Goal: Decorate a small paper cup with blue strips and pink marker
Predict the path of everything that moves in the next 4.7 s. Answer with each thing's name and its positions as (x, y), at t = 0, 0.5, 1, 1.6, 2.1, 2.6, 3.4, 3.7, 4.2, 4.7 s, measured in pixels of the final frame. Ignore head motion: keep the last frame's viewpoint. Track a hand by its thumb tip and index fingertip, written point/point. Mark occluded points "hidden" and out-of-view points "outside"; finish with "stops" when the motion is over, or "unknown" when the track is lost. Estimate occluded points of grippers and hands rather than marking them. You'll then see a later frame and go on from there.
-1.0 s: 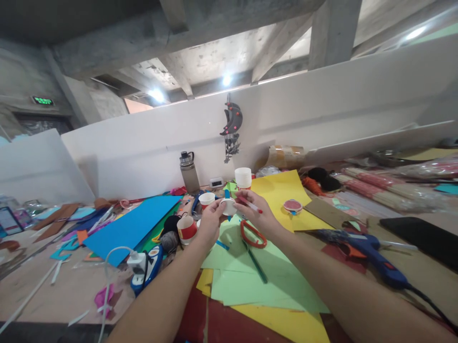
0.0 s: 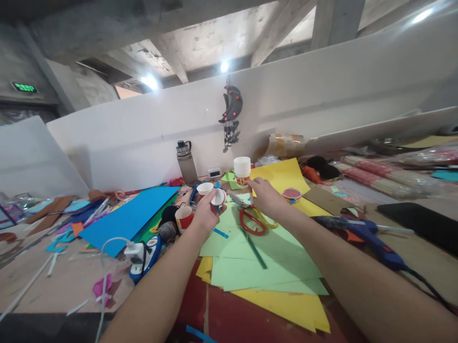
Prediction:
small white paper cup with blue strips: (218, 197) (215, 195) (223, 190) (222, 189) (222, 194) (227, 196) (228, 200) (231, 197) (232, 197) (224, 195)
scissors with red and yellow handles: (250, 216) (250, 216) (250, 216) (247, 209) (256, 201) (252, 183) (250, 188) stops
left hand: (217, 188)/(217, 190) (222, 192)/(215, 188) (221, 191)/(224, 186) (223, 195)/(220, 181) (223, 194)/(223, 188) (234, 198)/(225, 189) (242, 207)/(230, 189) (238, 203)/(231, 187) (241, 206)/(230, 186) (234, 199)/(223, 189)
right hand: (252, 196)/(245, 185) (273, 206)/(262, 199) (253, 210)/(255, 209) (252, 215)/(254, 208) (256, 206)/(249, 201) (240, 189)/(246, 189) (236, 195)/(243, 189) (239, 191)/(245, 188) (239, 192)/(244, 189) (242, 184)/(246, 184)

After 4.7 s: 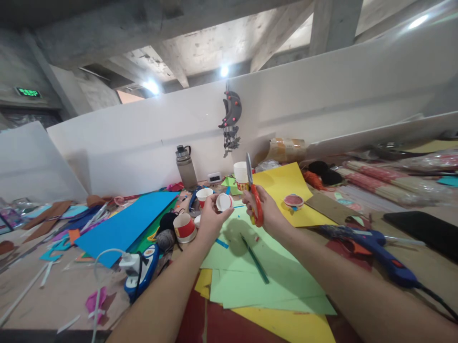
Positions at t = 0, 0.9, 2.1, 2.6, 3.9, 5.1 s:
small white paper cup with blue strips: (224, 202) (215, 198) (229, 207) (235, 210) (229, 210) (227, 222)
scissors with red and yellow handles: (254, 197) (255, 203) (259, 226) stops
left hand: (234, 207)/(222, 196) (220, 200)/(215, 193) (223, 198)/(227, 193) (230, 202)/(234, 198) (227, 199)/(229, 202) (231, 214)/(229, 217)
right hand: (242, 192)/(246, 191) (247, 197)/(249, 196) (239, 199)/(237, 202) (240, 200)/(241, 201) (241, 202)/(237, 203) (273, 205)/(275, 204)

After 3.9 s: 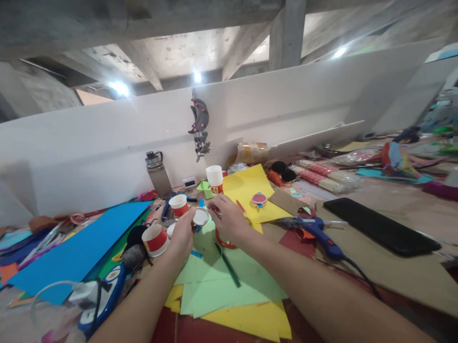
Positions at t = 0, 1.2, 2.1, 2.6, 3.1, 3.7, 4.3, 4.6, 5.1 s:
small white paper cup with blue strips: (200, 217) (201, 230) (198, 217) (201, 217) (198, 215) stops
white pen with red ends: (240, 205) hidden (223, 202) (227, 210) (233, 206) (236, 196) (233, 199) (231, 201) (227, 205)
left hand: (198, 207)/(201, 210) (204, 221)/(202, 224) (196, 208)/(200, 207) (197, 208)/(202, 204) (193, 209)/(199, 205) (191, 207)/(194, 204) (192, 207)/(196, 205) stops
right hand: (211, 208)/(208, 209) (243, 207)/(245, 206) (212, 200)/(213, 197) (212, 204)/(207, 205) (216, 199)/(212, 200) (230, 191)/(226, 194) (235, 207)/(226, 201) (228, 207)/(223, 205) (212, 203)/(209, 206)

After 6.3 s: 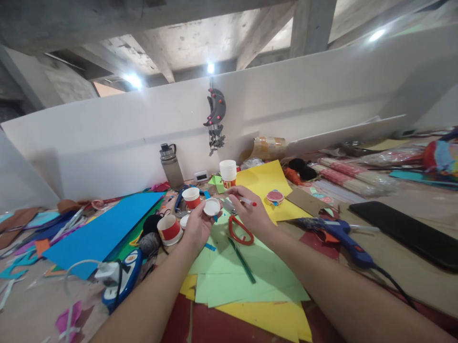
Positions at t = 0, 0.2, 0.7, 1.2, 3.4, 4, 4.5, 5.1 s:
small white paper cup with blue strips: (212, 207) (204, 203) (199, 199) (212, 210) (213, 213) (212, 215) (217, 226) (217, 226)
pink marker: hidden hidden hidden hidden hidden (270, 155) (235, 184) (230, 188)
yellow paper sheet: (265, 183) (265, 183) (265, 183) (265, 183) (257, 195) (263, 184) stops
left hand: (206, 200)/(212, 198) (197, 196)/(204, 192) (192, 193)/(201, 191) (209, 201)/(214, 203) (212, 202)/(217, 208) (211, 202)/(214, 207) (210, 210)/(211, 214) (225, 205)/(225, 212)
right hand: (231, 197)/(226, 195) (242, 204)/(233, 196) (253, 211)/(252, 205) (243, 204)/(243, 203) (263, 186)/(263, 181) (277, 144)/(275, 149) (230, 176)/(234, 180) (221, 190)/(225, 196)

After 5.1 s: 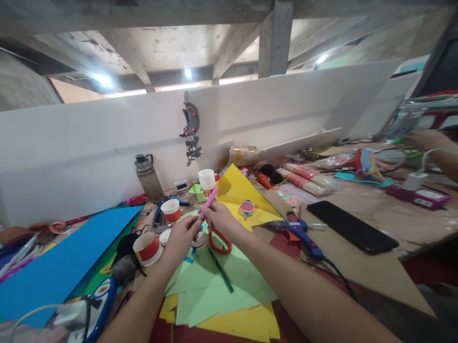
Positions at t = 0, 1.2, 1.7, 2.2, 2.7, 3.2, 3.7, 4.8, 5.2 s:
small white paper cup with blue strips: (199, 239) (199, 239) (197, 240) (195, 220) (196, 220) (199, 215) stops
pink marker: (209, 202) (224, 197) (216, 206) (222, 204) (215, 209) (218, 205) (221, 205) (218, 209) (219, 211)
translucent marker cap: (200, 217) (204, 273) (204, 269) stops
left hand: (204, 220)/(205, 225) (207, 282)/(212, 272) (198, 252)/(195, 237) (201, 227)/(189, 217) (204, 227)/(192, 211) (198, 218)/(194, 208) (199, 219)/(196, 211) stops
right hand: (200, 205)/(204, 211) (216, 196)/(217, 203) (207, 207)/(209, 215) (209, 205)/(208, 204) (201, 214)/(204, 208) (203, 209)/(206, 203) (210, 203)/(207, 205) (209, 206)/(205, 205) (206, 209)/(202, 209)

